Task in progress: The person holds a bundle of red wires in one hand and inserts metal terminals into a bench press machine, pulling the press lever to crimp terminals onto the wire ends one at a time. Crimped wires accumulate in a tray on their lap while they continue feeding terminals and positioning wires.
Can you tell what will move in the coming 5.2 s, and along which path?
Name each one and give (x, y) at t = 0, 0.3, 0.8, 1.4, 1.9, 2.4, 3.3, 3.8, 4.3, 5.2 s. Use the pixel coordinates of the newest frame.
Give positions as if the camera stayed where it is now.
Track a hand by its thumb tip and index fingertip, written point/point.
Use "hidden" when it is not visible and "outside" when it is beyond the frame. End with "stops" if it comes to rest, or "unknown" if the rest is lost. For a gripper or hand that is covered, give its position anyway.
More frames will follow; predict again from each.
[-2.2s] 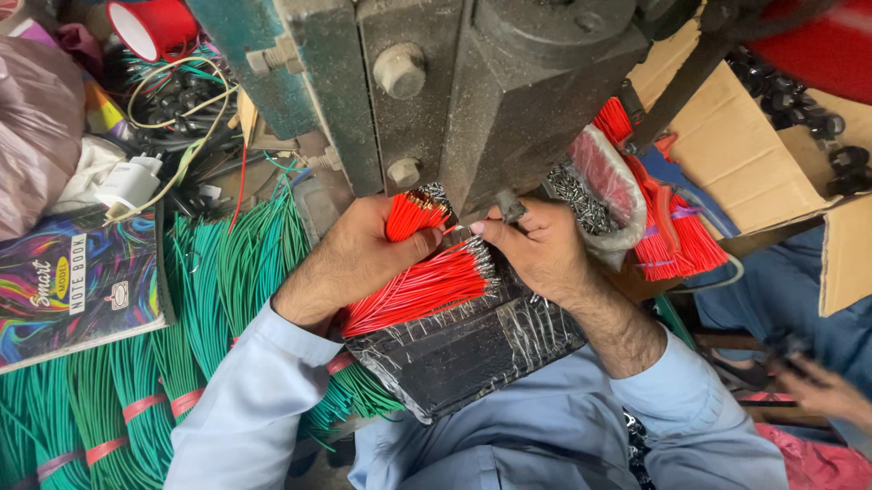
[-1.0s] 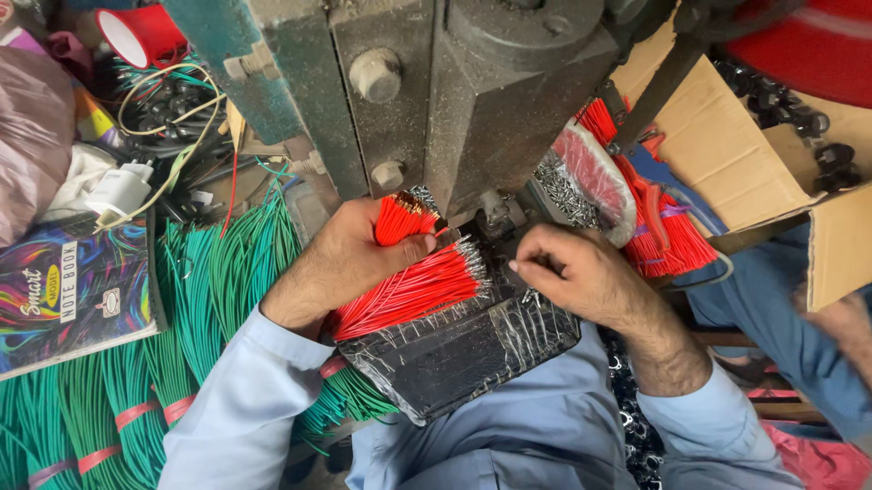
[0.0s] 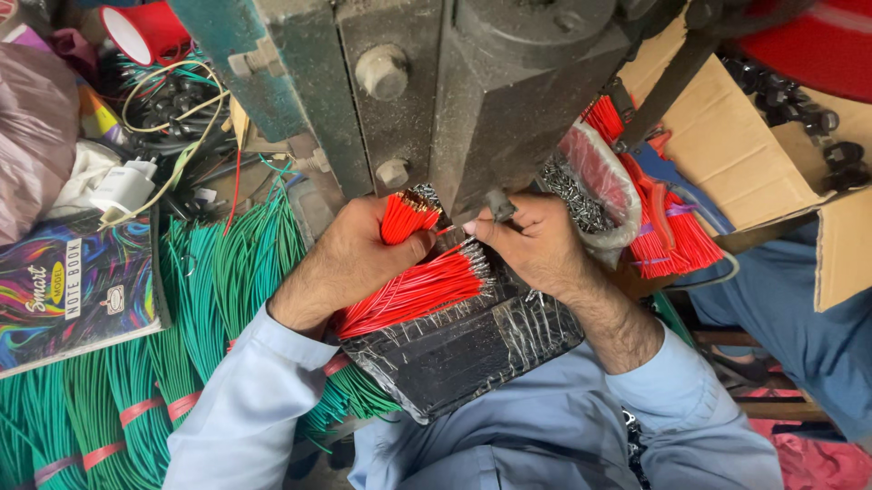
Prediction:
right hand: (472, 229)/(481, 229) (526, 257)/(518, 249) (519, 239)/(510, 237) (474, 229)/(484, 229) (517, 259)/(503, 252) (523, 239)/(513, 232) (472, 230)/(476, 231) (533, 294)/(527, 282) (507, 233)/(502, 228) (477, 223)/(485, 228)

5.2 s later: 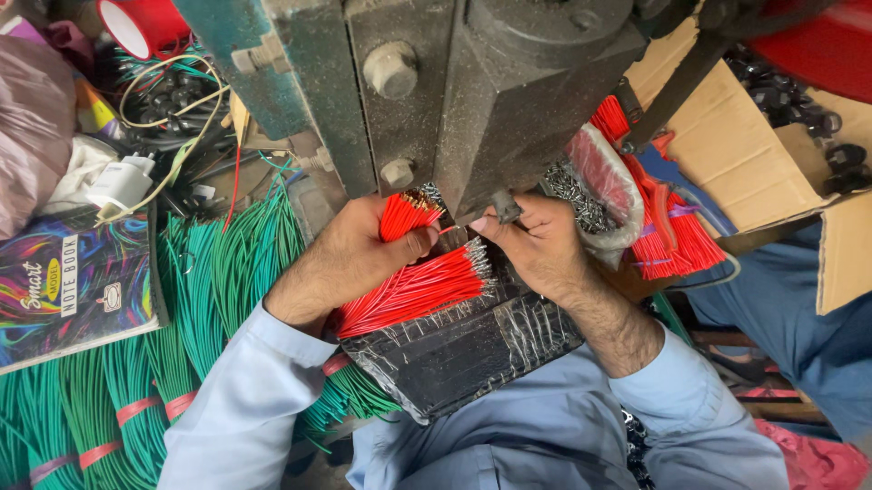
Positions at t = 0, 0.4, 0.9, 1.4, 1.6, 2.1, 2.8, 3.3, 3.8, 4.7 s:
right hand: (479, 223)/(487, 228) (480, 227)/(476, 222) (527, 268)/(522, 254) (519, 228)/(512, 226) (489, 226)/(487, 213) (476, 227)/(482, 231) (477, 227)/(483, 227) (547, 284)/(544, 266) (513, 233)/(515, 225) (479, 227)/(482, 225)

